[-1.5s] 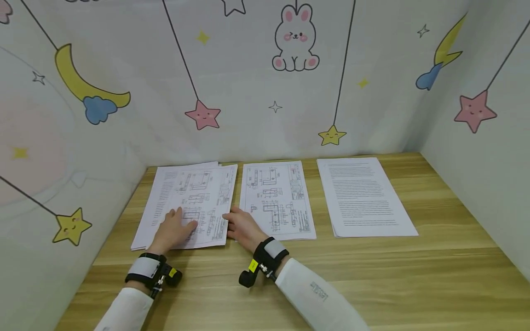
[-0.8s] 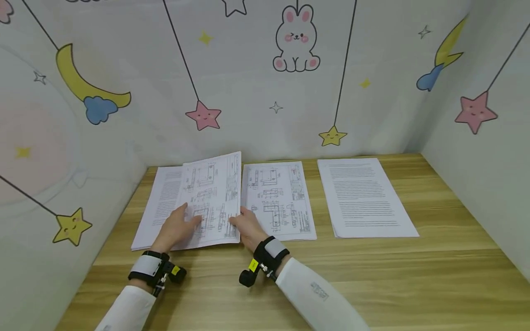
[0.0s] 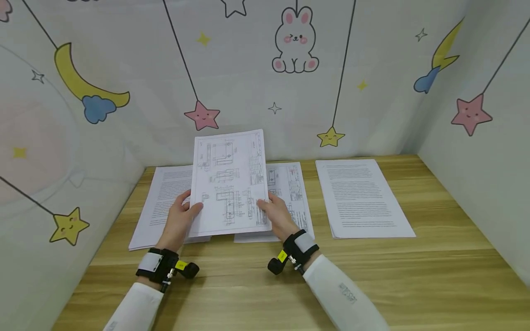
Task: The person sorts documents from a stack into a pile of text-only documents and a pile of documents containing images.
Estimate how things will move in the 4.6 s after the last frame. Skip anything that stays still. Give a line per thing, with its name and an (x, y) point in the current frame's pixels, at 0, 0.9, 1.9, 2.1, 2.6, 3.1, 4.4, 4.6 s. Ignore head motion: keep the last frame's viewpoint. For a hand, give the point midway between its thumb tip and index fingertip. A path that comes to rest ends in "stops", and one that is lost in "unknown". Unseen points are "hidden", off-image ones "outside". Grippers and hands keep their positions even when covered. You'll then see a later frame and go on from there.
technical drawing sheet: (229, 183) (269, 183) (276, 199) (274, 200) (275, 201) (286, 199) stops
left hand: (193, 195) (228, 195) (239, 206) (238, 206) (235, 206) (230, 206) (165, 206) (162, 210)
right hand: (254, 194) (289, 193) (297, 202) (297, 203) (299, 200) (300, 199) (250, 195) (241, 199)

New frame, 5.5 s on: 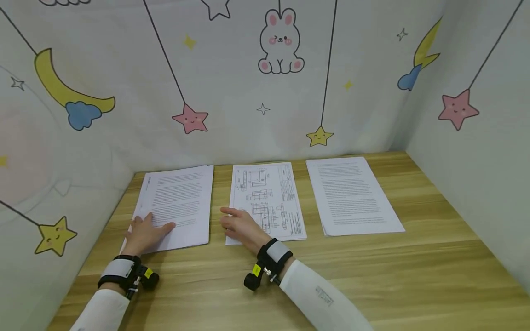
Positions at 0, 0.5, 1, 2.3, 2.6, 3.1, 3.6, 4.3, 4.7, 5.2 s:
text-only sheet: (176, 206) (187, 206) (193, 207) (220, 189) (228, 182) (239, 176) (252, 176) (274, 173) (287, 174) (304, 171)
left hand: (159, 218) (167, 219) (173, 221) (186, 203) (191, 196) (205, 193) (220, 193) (242, 193) (255, 194) (271, 193)
right hand: (217, 213) (216, 210) (217, 212) (237, 202) (248, 198) (262, 195) (276, 191) (298, 185) (312, 185) (330, 183)

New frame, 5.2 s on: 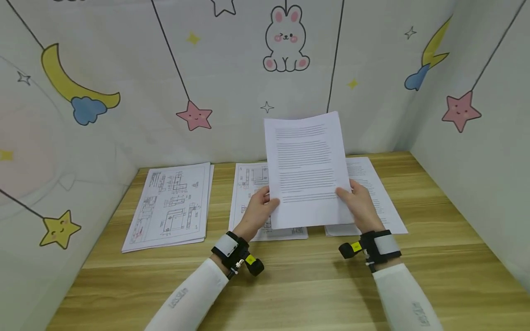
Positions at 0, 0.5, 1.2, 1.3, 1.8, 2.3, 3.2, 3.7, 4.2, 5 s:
text-only sheet: (307, 170) (322, 172) (338, 180) (341, 181) (349, 184) (352, 188) (353, 193) stops
left hand: (274, 192) (291, 200) (307, 212) (309, 213) (318, 213) (320, 214) (324, 223) (323, 222) (301, 203) (258, 181)
right hand: (333, 183) (349, 182) (367, 188) (370, 188) (378, 188) (379, 192) (381, 197) (381, 199) (372, 193) (344, 177)

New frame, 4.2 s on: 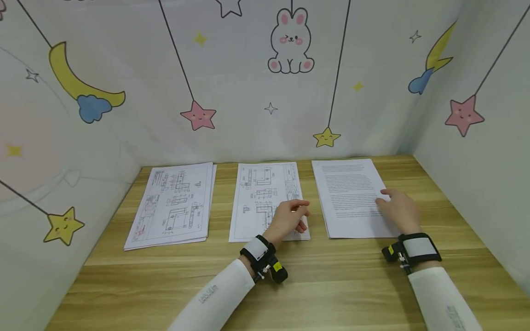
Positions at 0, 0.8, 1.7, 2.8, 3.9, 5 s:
technical drawing sheet with red stamp: (172, 204) (172, 204) (172, 204) (172, 204) (174, 202) (186, 203)
left hand: (303, 204) (261, 182) (209, 183) (157, 199) (156, 212) (165, 213)
right hand: (374, 196) (347, 180) (301, 181) (244, 195) (210, 211) (218, 206)

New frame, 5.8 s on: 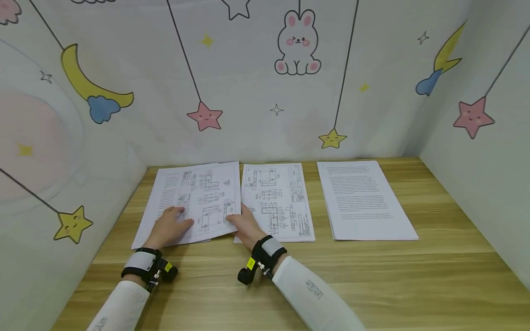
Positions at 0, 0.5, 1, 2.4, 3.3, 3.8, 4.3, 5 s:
technical drawing sheet with red stamp: (207, 201) (212, 193) (223, 182) (272, 190) (274, 200) stops
left hand: (186, 215) (186, 206) (190, 195) (238, 196) (240, 204) (239, 206) (233, 207) (217, 193)
right hand: (225, 207) (228, 207) (243, 197) (293, 200) (297, 207) (298, 211) (301, 205) (288, 191)

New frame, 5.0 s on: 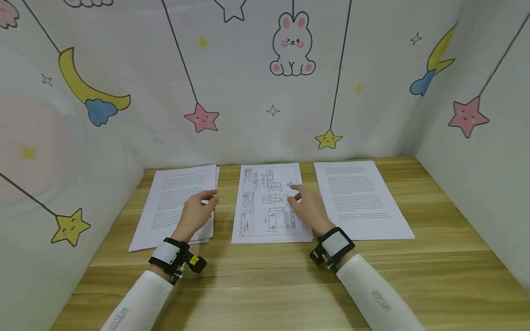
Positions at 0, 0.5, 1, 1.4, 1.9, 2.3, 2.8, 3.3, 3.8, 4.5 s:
text-only sheet: (176, 205) (176, 205) (176, 205) (176, 205) (177, 205) (178, 205) (184, 204) (187, 204) (190, 204) (203, 203)
left hand: (214, 194) (189, 188) (173, 198) (164, 206) (159, 213) (161, 214) (166, 214) (168, 214) (174, 214) (184, 215)
right hand: (284, 191) (265, 187) (248, 191) (232, 198) (223, 205) stops

